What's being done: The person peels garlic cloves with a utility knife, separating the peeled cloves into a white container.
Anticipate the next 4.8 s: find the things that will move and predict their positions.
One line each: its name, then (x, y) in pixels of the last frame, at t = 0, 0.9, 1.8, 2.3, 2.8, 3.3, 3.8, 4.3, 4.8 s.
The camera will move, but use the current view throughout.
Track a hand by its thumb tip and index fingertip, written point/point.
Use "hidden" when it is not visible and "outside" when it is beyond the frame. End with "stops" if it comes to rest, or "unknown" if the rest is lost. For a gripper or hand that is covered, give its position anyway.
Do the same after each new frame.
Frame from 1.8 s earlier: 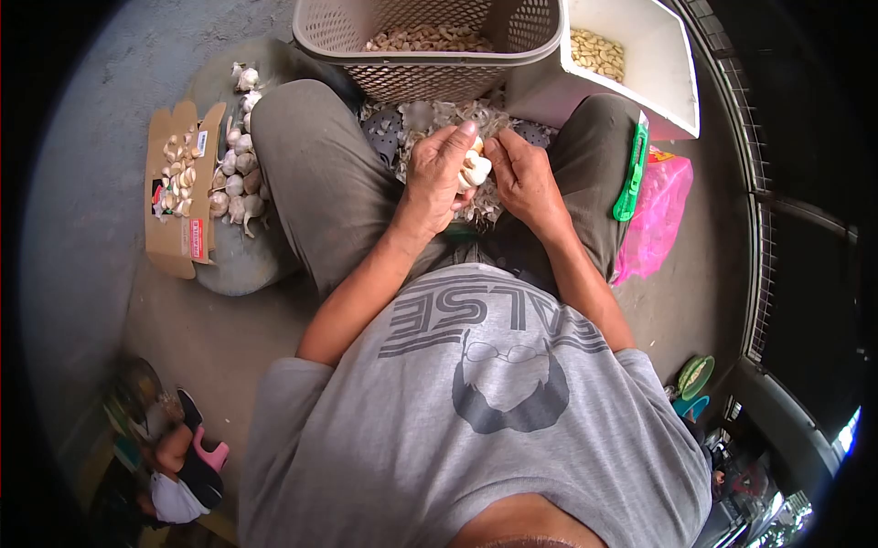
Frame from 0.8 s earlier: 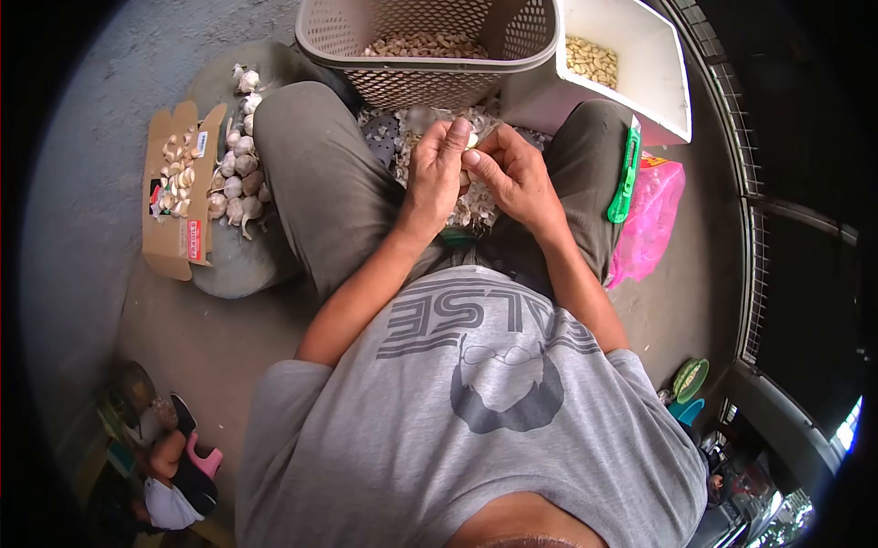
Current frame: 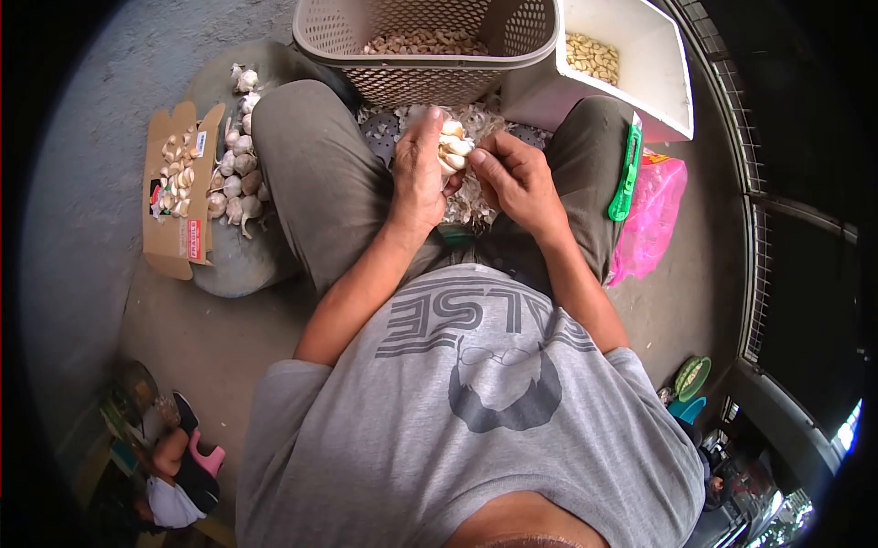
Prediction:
garlic bulb: (453, 148) (449, 148) (455, 168) (443, 153) (454, 153) (449, 156) (447, 152) (443, 149) (446, 166)
garlic clove: hidden hidden hidden hidden (493, 146) (502, 140) (442, 37) hidden hidden
left hand: (428, 110)/(455, 127) (421, 111)/(446, 130) (446, 123)/(463, 150) (420, 115)/(441, 130) (435, 116)/(458, 131) (425, 117)/(451, 134) (428, 119)/(451, 121) (423, 126)/(445, 123) (431, 142)/(446, 146)
right hand: (473, 157)/(478, 161) (466, 164)/(476, 167) (465, 152)/(478, 159) (451, 158)/(457, 141) (495, 112)/(484, 129) (512, 115)/(501, 126) (465, 90)/(468, 52) (428, 163)/(441, 113) (433, 157)/(438, 121)

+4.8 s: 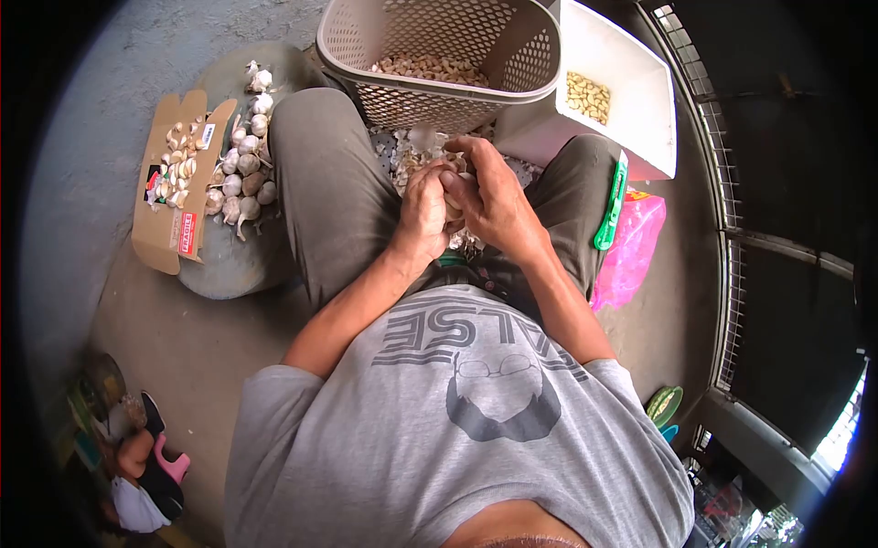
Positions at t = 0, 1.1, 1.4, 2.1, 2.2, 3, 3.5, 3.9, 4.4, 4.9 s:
garlic clove: hidden (507, 159) (505, 170) (564, 96) (539, 24) hidden hidden hidden hidden hidden
garlic clove: hidden hidden hidden hidden hidden hidden hidden hidden (493, 160) (540, 43)
left hand: (443, 165)/(456, 171) (446, 149)/(467, 163) (464, 156)/(482, 168) (460, 160)/(483, 172) (458, 154)/(486, 167) (444, 143)/(465, 159) (425, 134)/(457, 159) (436, 144)/(466, 172) (445, 140)/(467, 168) (445, 138)/(482, 176)
right hand: (447, 178)/(455, 146) (508, 149)/(499, 133) (519, 141)/(495, 143) (599, 89)/(569, 66) (546, 39)/(556, 13) (472, 176)/(480, 180) (473, 171)/(478, 173) (465, 168)/(469, 167) (495, 152)/(479, 149) (555, 50)/(566, 14)

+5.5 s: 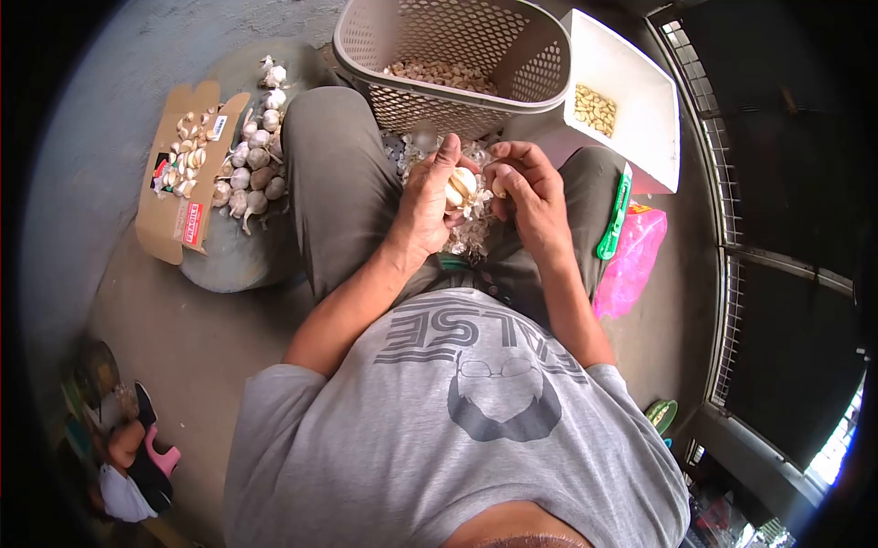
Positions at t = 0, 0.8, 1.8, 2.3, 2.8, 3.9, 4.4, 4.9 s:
left hand: (446, 139)/(472, 172) (455, 139)/(491, 162) (485, 167)/(489, 177) (493, 174)/(495, 181) (476, 163)/(490, 180) (484, 169)/(486, 175) (485, 173)/(490, 180) (439, 141)/(469, 149)
right hand: (502, 163)/(496, 154) (467, 197)/(481, 178) (493, 177)/(500, 191) (496, 168)/(504, 189) (485, 181)/(498, 190) (499, 168)/(507, 168) (486, 165)/(489, 168) (469, 166)/(469, 148)

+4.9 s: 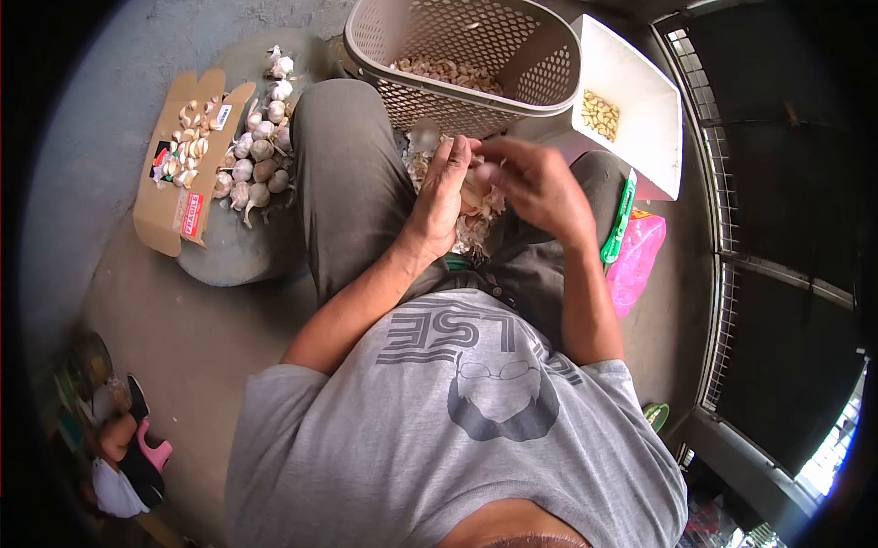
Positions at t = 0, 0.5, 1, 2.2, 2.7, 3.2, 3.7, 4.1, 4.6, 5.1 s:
garlic bulb: (471, 189) (486, 190) (473, 195) (469, 167) (480, 181) (480, 177) (477, 188) (478, 193) (467, 182) (467, 185)
large garlic clove: hidden hidden hidden hidden hidden hidden (493, 177) (528, 165) (503, 175) (505, 179)
left hand: (454, 140)/(482, 150) (471, 149)/(497, 178) (467, 142)/(489, 180) (443, 138)/(467, 155) (470, 145)/(482, 157) (493, 162)/(495, 168) (478, 155)/(485, 168) (492, 170)/(492, 183) (495, 172)/(492, 172) (494, 179)/(493, 179)
right hand: (483, 167)/(483, 149) (482, 188)/(488, 174) (479, 185)/(490, 175) (485, 174)/(479, 159) (489, 181)/(489, 165) (496, 175)/(497, 168) (500, 169)/(488, 167) (528, 157)/(525, 144) (493, 187)/(500, 167) (499, 189)/(505, 168)

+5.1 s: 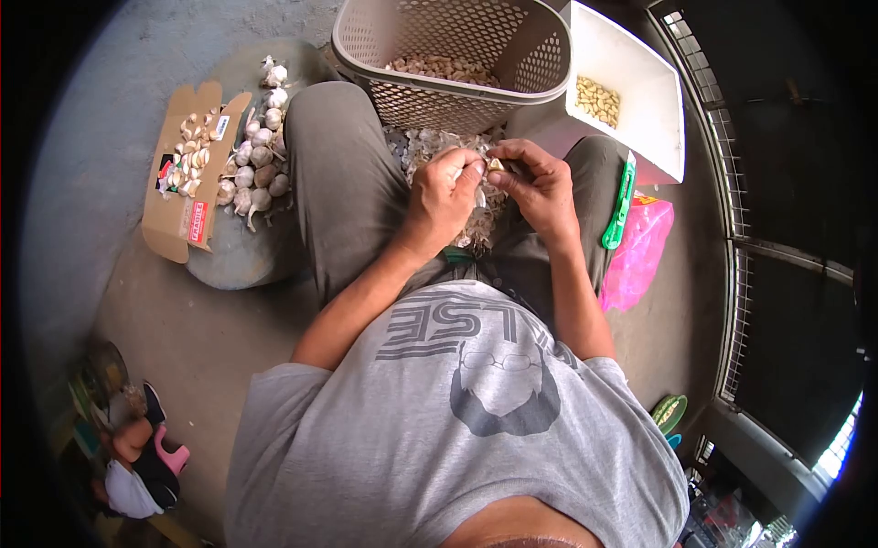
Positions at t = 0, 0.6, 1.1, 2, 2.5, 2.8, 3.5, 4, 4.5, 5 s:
garlic bulb: (456, 175) (460, 177) (461, 179) hidden hidden hidden (467, 184) (471, 193) (464, 181) (462, 182)
large garlic clove: (494, 166) (494, 172) (501, 161) (501, 165) (493, 178) (496, 177) (488, 167) (528, 138) (498, 149) (502, 157)
left hand: (482, 167)/(482, 167) (478, 167)/(473, 165) (490, 165)/(488, 162) (494, 173)/(490, 164) (484, 172)/(482, 172) (483, 166)/(479, 167) (472, 152)/(476, 164) (499, 191)/(497, 192) (491, 172)/(483, 165) (488, 173)/(483, 174)
right hand: (488, 177)/(493, 155) (487, 183)/(490, 160) (495, 170)/(499, 145) (497, 174)/(499, 148) (491, 191)/(490, 169) (492, 188)/(490, 166) (484, 174)/(481, 158) (538, 137)/(521, 129) (510, 146)/(503, 134) (513, 148)/(509, 145)

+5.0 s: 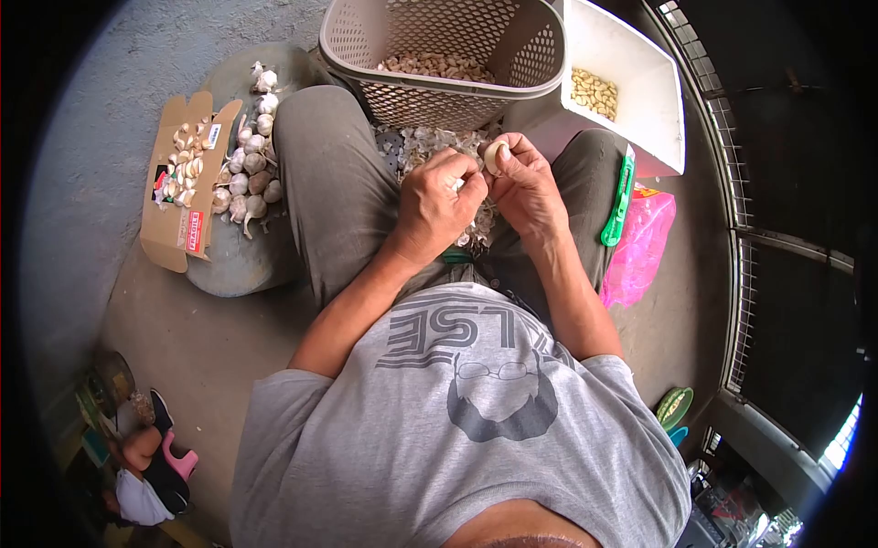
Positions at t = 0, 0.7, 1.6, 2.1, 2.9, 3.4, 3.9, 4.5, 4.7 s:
garlic bulb: (454, 184) (453, 179) (460, 170) (474, 153) (439, 157) (472, 170) stops
large garlic clove: (494, 156) (501, 156) (652, 68) hidden hidden hidden hidden hidden hidden
left hand: (480, 173)/(475, 174) (475, 172)/(472, 170) (460, 153)/(462, 138) (455, 138)/(468, 153) (416, 130)/(445, 147) (454, 141)/(485, 165) (453, 138)/(473, 159) stops
right hand: (505, 147)/(501, 143) (513, 147)/(508, 143) (551, 135)/(534, 112) (470, 169)/(477, 146) (483, 161)/(483, 149) (478, 169)/(478, 155) (510, 146)/(494, 133) (532, 152)/(503, 137) (527, 153)/(499, 141)

